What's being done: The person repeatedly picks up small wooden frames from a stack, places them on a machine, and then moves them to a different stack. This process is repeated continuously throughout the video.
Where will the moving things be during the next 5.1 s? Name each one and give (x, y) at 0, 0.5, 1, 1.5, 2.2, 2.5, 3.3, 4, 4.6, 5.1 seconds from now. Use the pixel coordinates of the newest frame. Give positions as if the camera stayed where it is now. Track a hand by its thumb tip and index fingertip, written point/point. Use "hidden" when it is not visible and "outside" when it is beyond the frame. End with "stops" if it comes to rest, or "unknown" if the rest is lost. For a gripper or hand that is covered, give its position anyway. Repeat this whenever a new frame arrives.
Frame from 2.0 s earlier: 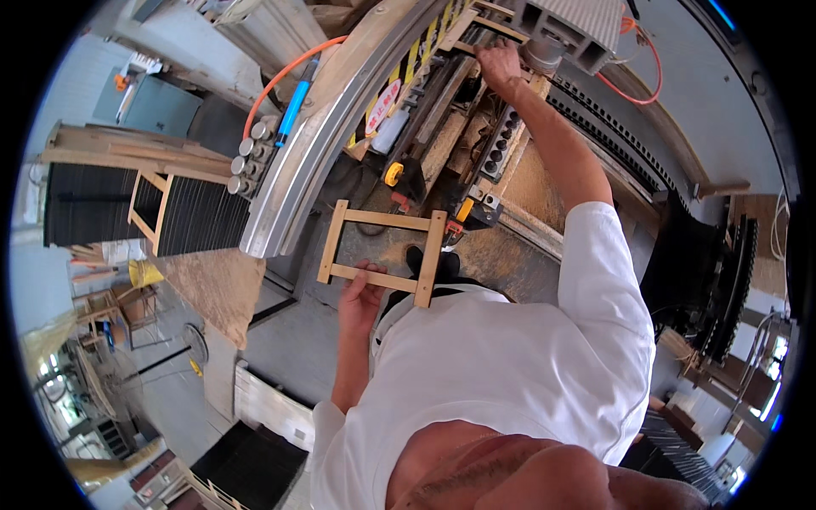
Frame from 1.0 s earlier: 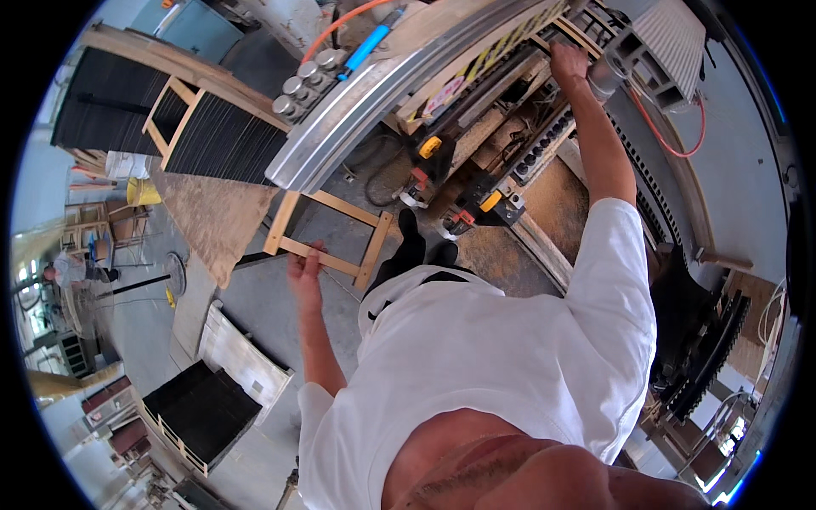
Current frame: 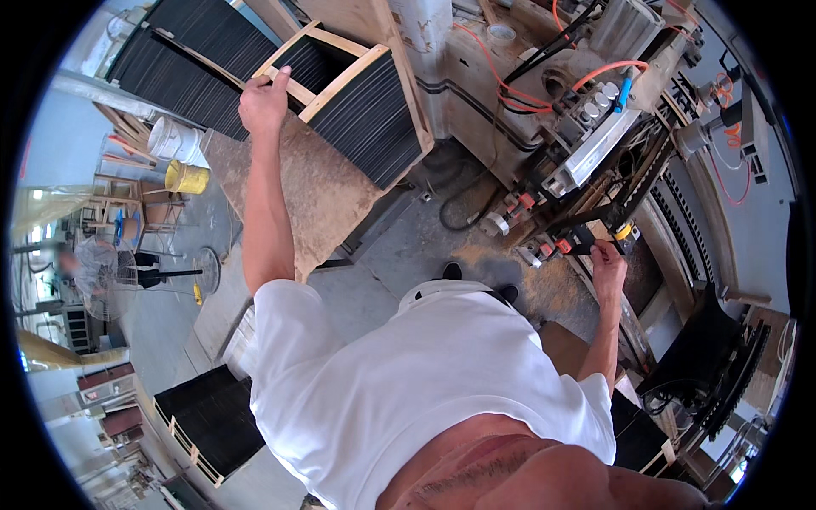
small wooden frame: (668, 112) (668, 112) (668, 112) (668, 112) (657, 112) (642, 153) (527, 233) (481, 248) (378, 224) (286, 80)
small wooden frame: hidden (641, 479) (641, 479) (644, 474) (709, 307) (698, 209) (659, 100) (657, 104) (663, 104) (666, 109)
left hand: (291, 72)/(271, 82) (353, 82)/(334, 60) (508, 217)/(510, 211) (624, 176)/(622, 175) (647, 102)/(641, 111) (630, 161)/(630, 159) (501, 251)/(500, 245) (469, 261)/(464, 259) (349, 256)/(353, 250) (244, 98)/(247, 99)
right hand: (596, 246)/(599, 241) (589, 284)/(592, 276) (654, 417)/(666, 414) (629, 473)/(635, 474) (685, 342)/(694, 335) (681, 232)/(684, 224) (651, 116)/(646, 110) (650, 108)/(650, 107) (653, 99)/(654, 95) (653, 176)/(656, 164)

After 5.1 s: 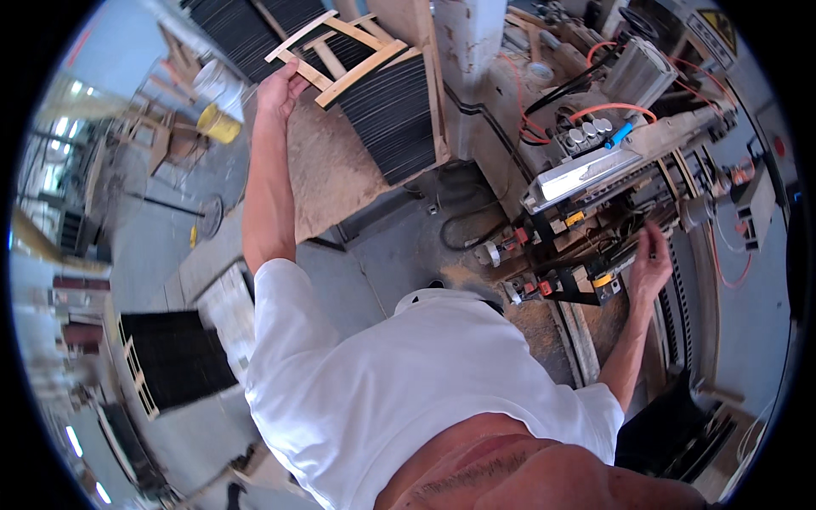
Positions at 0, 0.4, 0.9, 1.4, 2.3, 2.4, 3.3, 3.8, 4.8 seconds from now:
small wooden frame: (335, 59) (362, 48) (363, 45) (357, 49) stops
small wooden frame: (676, 176) (676, 176) (676, 176) (676, 176) (676, 176) (680, 182) (575, 264) (512, 262) (397, 211)
small wooden frame: outside outside outside outside (629, 472) (639, 451) (658, 199) (667, 170) (680, 176)
left hand: (294, 62)/(297, 64) (364, 53)/(351, 46) (391, 68)/(382, 42) (509, 265)/(514, 264) (665, 176)/(651, 184) (667, 170)/(654, 180) (540, 271)/(545, 264) (484, 273)/(489, 266) (365, 228)/(367, 219)
right hand: (644, 232)/(649, 221) (583, 290)/(589, 284) (570, 339)/(579, 333) (577, 504)/(587, 507) (589, 485)/(604, 483) (603, 462)/(617, 459) (646, 207)/(645, 196) (663, 182)/(662, 177) (665, 176)/(668, 171)

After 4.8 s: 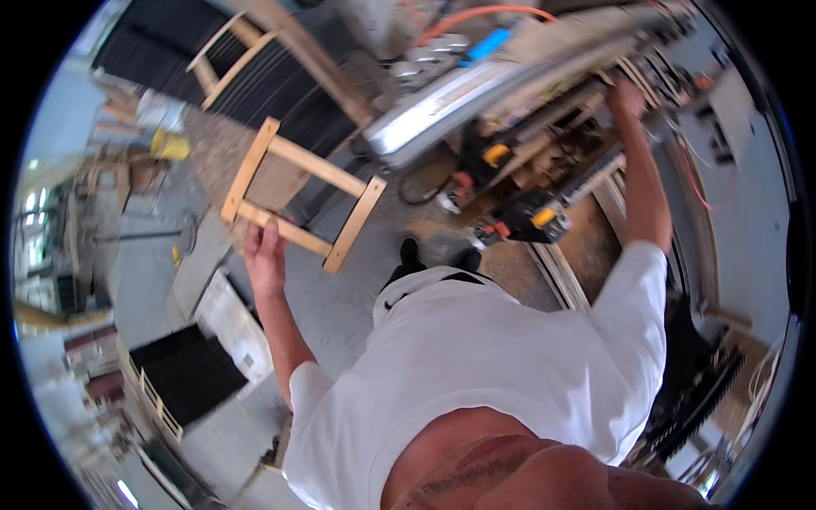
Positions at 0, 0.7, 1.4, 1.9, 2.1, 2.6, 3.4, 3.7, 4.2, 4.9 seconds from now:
small wooden frame: (303, 194) (249, 48) (236, 44) (238, 39) (220, 56) stops
small wooden frame: (629, 84) (629, 91) (629, 91) (629, 91) (629, 91) (629, 91) (620, 94) (592, 136) (475, 219) (398, 229)
small wooden frame: (542, 490) (542, 490) (542, 490) (542, 490) (542, 490) (551, 486) (629, 377) (642, 263) (599, 119) (619, 77)
left hand: (270, 222)/(272, 212) (206, 60)/(207, 71) (253, 59)/(244, 43) (226, 64)/(218, 54) (357, 169)/(368, 158) (553, 156)/(555, 153) (608, 81)/(612, 95) (572, 132)/(577, 137) (442, 232)/(449, 226) (386, 238)/(391, 235)
right hand: (611, 86)/(614, 80) (500, 217)/(505, 210) (505, 285)/(511, 278) (557, 428)/(570, 430) (545, 471)/(556, 475) (537, 479)/(549, 482) (588, 386)/(603, 382) (611, 285)/(621, 274) (584, 129)/(581, 116) (612, 94)/(609, 88)

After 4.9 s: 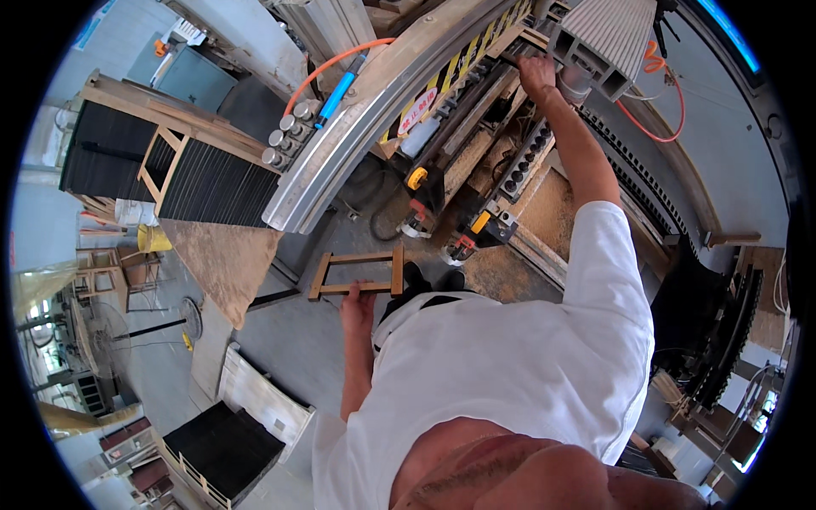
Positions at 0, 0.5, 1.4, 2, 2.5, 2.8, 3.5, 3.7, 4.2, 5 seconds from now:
small wooden frame: (357, 273) (356, 272) (145, 216) (151, 170) (155, 165) stops
small wooden frame: (529, 48) (535, 53) (538, 57) (538, 57) (538, 57) (538, 57) (538, 57) (538, 57) (541, 73) (403, 253)
small wooden frame: (566, 480) (566, 480) (566, 480) (566, 480) (566, 480) (566, 480) (558, 477) (576, 467) (625, 337) (520, 84)
left hand: (353, 283)/(358, 278) (357, 281)/(358, 278) (135, 236)/(140, 228) (160, 161)/(150, 156) (183, 148)/(174, 137) (179, 148)/(161, 136) (507, 214)/(509, 206) (532, 110)/(534, 113) (519, 55)/(526, 63) (381, 271)/(384, 259)
right hand: (528, 69)/(524, 64) (528, 65)/(526, 62) (463, 145)/(463, 132) (472, 273)/(476, 265) (502, 326)/(507, 319) (557, 388)/(563, 384) (528, 488)/(539, 487) (543, 486)/(553, 484) (590, 383)/(598, 375) (512, 102)/(504, 92)

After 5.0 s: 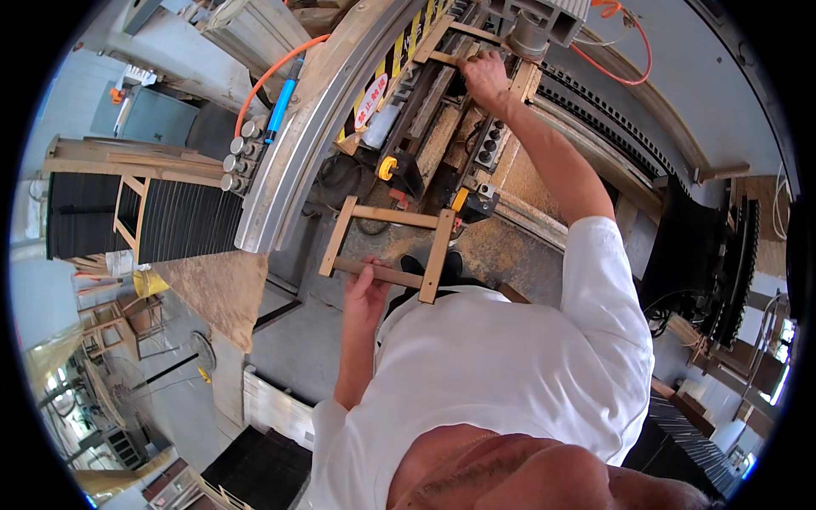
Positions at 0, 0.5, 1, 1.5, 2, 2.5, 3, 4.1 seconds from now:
small wooden frame: (388, 247) (357, 278) (350, 285) (254, 300) (133, 215) (134, 201) (130, 206) (128, 211)
small wooden frame: (474, 54) (483, 19) (486, 17) (486, 20) stops
small wooden frame: (584, 444) (584, 444) (584, 444) (584, 444) (584, 444) (584, 444) (584, 444) (617, 408)
left hand: (370, 269)/(371, 256) (353, 290)/(351, 285) (350, 292)/(347, 291) (252, 340)/(245, 331) (112, 249)/(115, 244) (151, 218)/(139, 206) (135, 223)/(124, 218) (473, 42)/(473, 53)
right hand: (471, 73)/(461, 65) (484, 39)/(481, 36) (485, 33)/(485, 30) (475, 31)/(476, 24) (400, 177)/(399, 166) (444, 259)/(446, 249) (521, 351)/(529, 341) (584, 436)/(594, 430)

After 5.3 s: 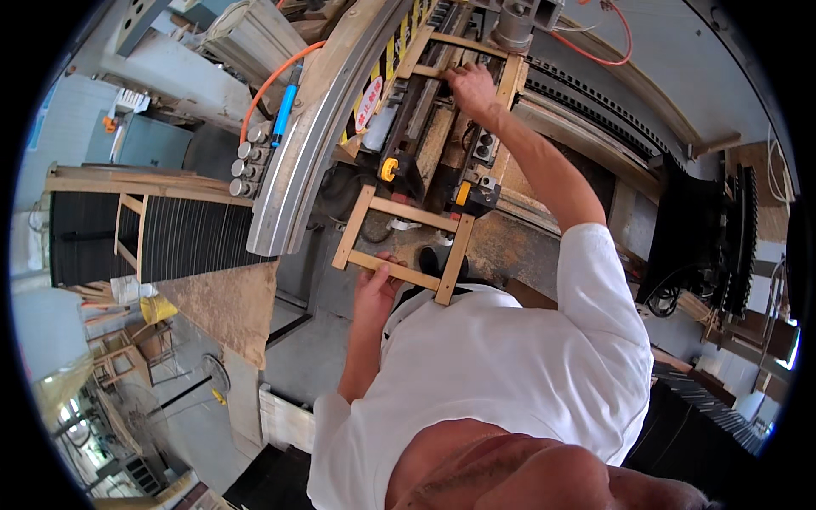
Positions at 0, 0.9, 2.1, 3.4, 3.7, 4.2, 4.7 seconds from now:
small wooden frame: (403, 244) (372, 274) (140, 274) (126, 226) (128, 234) stops
small wooden frame: (462, 66) (461, 12) (468, 20) (468, 20) (468, 20) (468, 20) (474, 31)
small wooden frame: hidden hidden hidden (604, 428) (604, 428) (613, 414) (635, 371)
left hand: (386, 265)/(387, 254) (368, 286)/(366, 282) (129, 311)/(130, 302) (140, 212)/(113, 210) (260, 267)/(252, 255) (447, 141)/(447, 133) (453, 24)/(456, 40)
right hand: (461, 87)/(446, 73) (463, 34)/(461, 32) (419, 110)/(414, 98) (543, 365)/(548, 356) (597, 423)/(615, 418) (589, 422)/(601, 419) (603, 396)/(616, 388)

